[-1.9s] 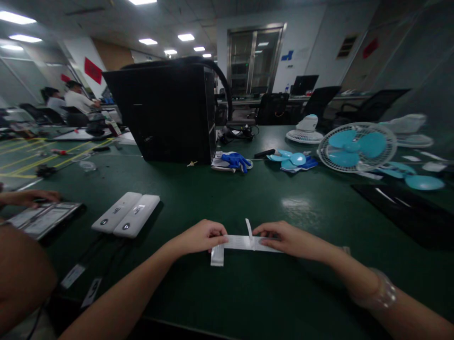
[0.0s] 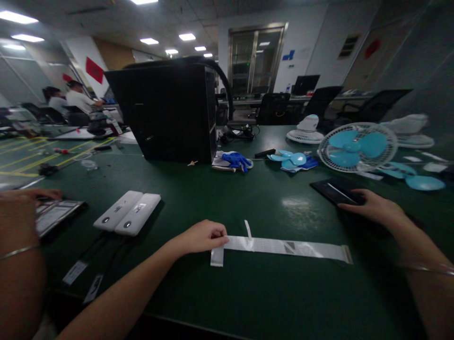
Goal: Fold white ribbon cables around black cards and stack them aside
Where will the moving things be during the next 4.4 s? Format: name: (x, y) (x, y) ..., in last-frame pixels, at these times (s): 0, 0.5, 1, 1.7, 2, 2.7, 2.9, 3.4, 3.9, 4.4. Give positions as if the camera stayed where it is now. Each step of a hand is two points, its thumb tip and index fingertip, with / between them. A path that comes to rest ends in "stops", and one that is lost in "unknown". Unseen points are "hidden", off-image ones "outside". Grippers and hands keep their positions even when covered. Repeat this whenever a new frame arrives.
white ribbon cable: (275, 246) (277, 251) (277, 251) (258, 230) (250, 228) (250, 227) (250, 227) (250, 226) (261, 226) (263, 227)
glossy black card: (343, 196) (271, 203) (248, 211) stops
left hand: (229, 241)/(226, 244) (230, 243)/(227, 245) (230, 244)/(227, 246) (227, 228)/(227, 229) (225, 226)/(225, 221) (226, 228)/(225, 223) (226, 229)/(225, 224) (225, 227)/(224, 223) (219, 216)/(216, 222) (219, 219)/(214, 227)
right hand: (338, 201)/(355, 192) (277, 221)/(271, 201) (259, 237)/(247, 213) (264, 238)/(248, 226) (261, 233)/(247, 226) (259, 231)/(246, 226) (259, 232)/(245, 227) (261, 235)/(245, 230) (259, 240)/(246, 212) (259, 239)/(249, 205)

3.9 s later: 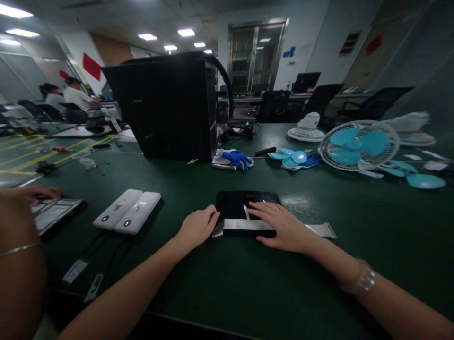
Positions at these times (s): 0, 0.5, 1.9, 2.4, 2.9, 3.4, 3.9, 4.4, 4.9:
white ribbon cable: (262, 225) (264, 225) (363, 196) (339, 206) (309, 219) (267, 237) (278, 247) stops
glossy black card: (248, 209) (248, 209) (385, 194) (384, 195) (381, 196) (381, 196) (373, 197) (371, 197) (297, 195)
left hand: (220, 214)/(216, 221) (220, 218)/(215, 226) (220, 222)/(215, 228) (220, 221)/(214, 228) (222, 219)/(215, 227) (229, 228)/(232, 232) (230, 237)/(230, 241) (231, 238)/(230, 241) (230, 241)/(229, 242)
right hand: (260, 239)/(247, 211) (261, 237)/(250, 203) (359, 197)/(376, 195) unknown

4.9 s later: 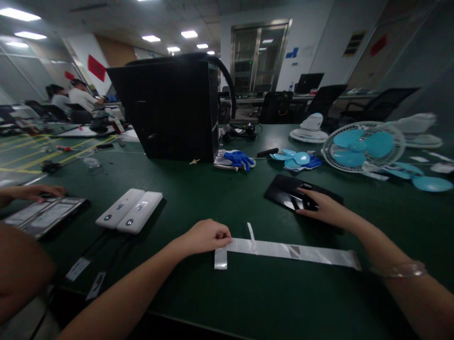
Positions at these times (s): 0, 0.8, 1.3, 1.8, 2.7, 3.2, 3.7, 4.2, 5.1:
white ribbon cable: (279, 250) (280, 250) (254, 226) (254, 227) (258, 227) (255, 227) (254, 227) (254, 227) (273, 224)
glossy black card: (299, 196) (250, 213) (252, 210) (252, 210) (252, 210) (252, 210) (252, 210) (252, 210) (255, 208)
left hand: (231, 242)/(231, 243) (232, 240)/(232, 242) (229, 225)/(230, 219) (228, 228)/(228, 226) (228, 229)/(226, 225) (227, 229)/(226, 226) (228, 229)/(226, 226) (227, 229)/(227, 225) (218, 220)/(214, 226)
right hand: (298, 209)/(299, 189) (262, 236)/(252, 207) (264, 232)/(251, 225) (262, 232)/(251, 226) (263, 235)/(252, 226) (263, 236)/(255, 232) (262, 236)/(255, 232) (262, 237)/(250, 226) (267, 233)/(261, 205)

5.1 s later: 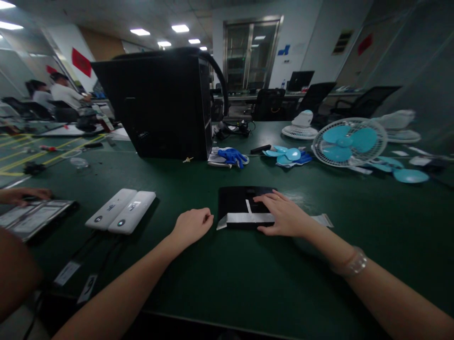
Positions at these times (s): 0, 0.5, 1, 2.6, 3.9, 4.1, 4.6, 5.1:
white ribbon cable: (265, 218) (309, 191) (360, 194) (363, 198) (275, 248) (279, 259) (279, 261) (279, 268)
glossy black card: (248, 204) (315, 183) (376, 192) (399, 198) (376, 194) (373, 194) (307, 188) (246, 209)
left hand: (212, 217)/(209, 223) (213, 219)/(209, 225) (213, 219)/(209, 225) (214, 220)/(210, 224) (226, 239)/(228, 241) (227, 239)/(228, 242) (227, 241)/(228, 244) (227, 248)/(227, 249)
right hand: (260, 228)/(254, 200) (309, 194)/(323, 186) (356, 191)/(385, 197) (360, 200)/(366, 199) (357, 192)/(382, 192) (355, 192)/(377, 192) (303, 200)/(307, 184) (257, 236)/(246, 208)

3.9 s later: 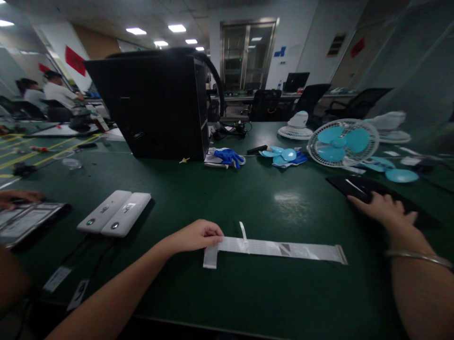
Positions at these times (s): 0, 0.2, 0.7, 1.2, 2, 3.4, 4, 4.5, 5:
white ribbon cable: (271, 248) (275, 259) (275, 261) (275, 269) (259, 231) (252, 227) (259, 226) (289, 198) (357, 194)
glossy black card: (369, 194) (367, 193) (303, 188) (242, 210) (240, 210) (240, 210) (241, 210) (287, 186) (373, 191)
left hand: (222, 241)/(225, 242) (223, 241)/(224, 244) (223, 243)/(224, 246) (222, 249)/(223, 250) (219, 228)/(222, 229) (218, 223)/(215, 224) (212, 218)/(207, 224) stops
right hand: (351, 191)/(375, 191) (349, 191)/(370, 192) (298, 200)/(303, 184) (253, 236)/(242, 209) (261, 246)/(243, 223) (254, 237)/(243, 223) (255, 239)/(241, 206) (288, 201)/(293, 184) (349, 193)/(378, 196)

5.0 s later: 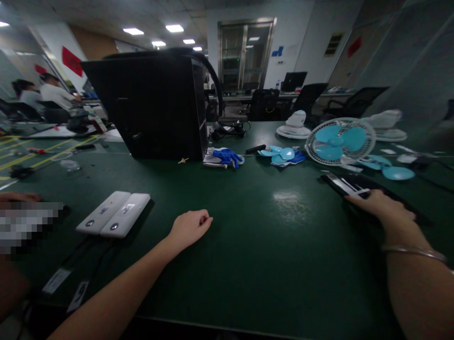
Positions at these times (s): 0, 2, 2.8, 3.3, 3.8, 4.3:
white ribbon cable: (353, 192) (333, 193) (268, 242) (269, 244) (267, 247) (271, 271)
glossy black card: (369, 189) (386, 203) (386, 203) (368, 193) (324, 187) (237, 209)
left hand: (211, 220)/(206, 225) (211, 215)/(209, 221) (221, 241)/(221, 243) (221, 241)/(221, 242) (221, 247)/(221, 248) (219, 255)/(218, 255)
right hand: (345, 191)/(374, 194) (319, 182)/(315, 177) (289, 194)/(288, 184) (349, 190)/(375, 191) (314, 192)/(327, 182) (249, 234)/(238, 206)

